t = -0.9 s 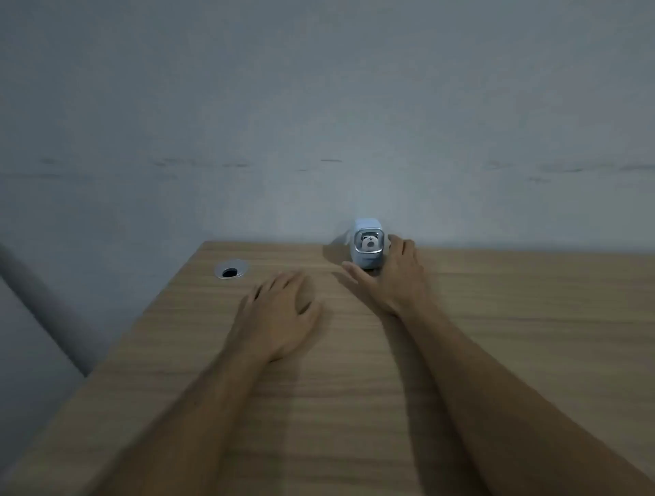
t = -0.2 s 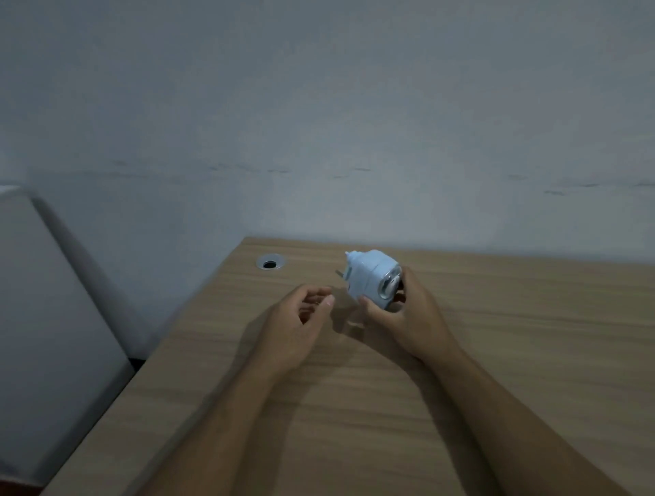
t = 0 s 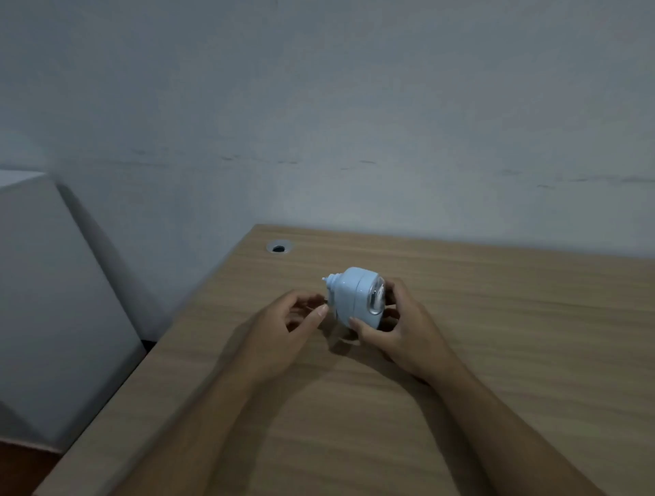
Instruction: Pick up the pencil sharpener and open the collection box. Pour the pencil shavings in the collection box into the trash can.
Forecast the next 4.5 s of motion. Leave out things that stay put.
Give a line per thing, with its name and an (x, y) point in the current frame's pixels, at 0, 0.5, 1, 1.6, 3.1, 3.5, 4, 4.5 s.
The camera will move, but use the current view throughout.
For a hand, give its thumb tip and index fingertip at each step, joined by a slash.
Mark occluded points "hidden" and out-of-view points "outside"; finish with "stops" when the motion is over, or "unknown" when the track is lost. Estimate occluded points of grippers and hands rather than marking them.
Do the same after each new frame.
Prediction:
light blue pencil sharpener: (357, 297) (339, 356) (349, 348) (343, 359) (338, 359) stops
light blue shavings collection box: hidden (321, 382) (304, 370) (259, 406) outside outside outside outside
left hand: (323, 308)/(324, 299) (327, 389)/(325, 348) (290, 389)/(290, 355) (243, 433)/(241, 380) outside outside outside outside
right hand: (354, 326)/(368, 288) (344, 392)/(348, 329) (353, 384)/(355, 332) (349, 370)/(375, 310) outside outside outside outside

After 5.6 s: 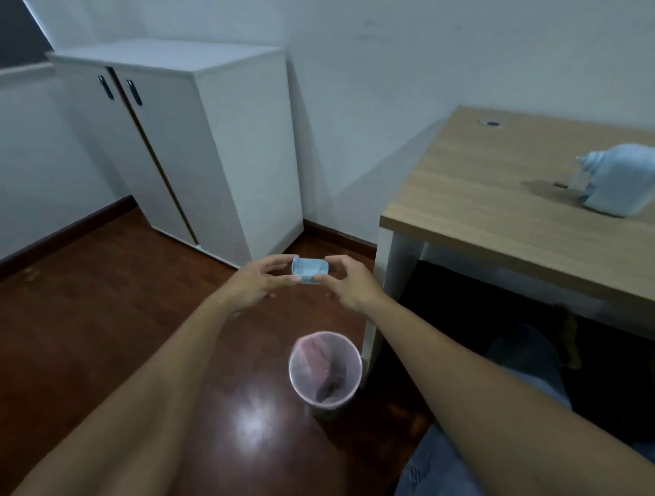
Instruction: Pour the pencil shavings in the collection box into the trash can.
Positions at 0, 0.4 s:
light blue shavings collection box: (310, 270) (326, 168)
left hand: (300, 279)/(300, 257) (318, 176)/(317, 156)
right hand: (319, 275)/(328, 257) (334, 165)/(348, 150)

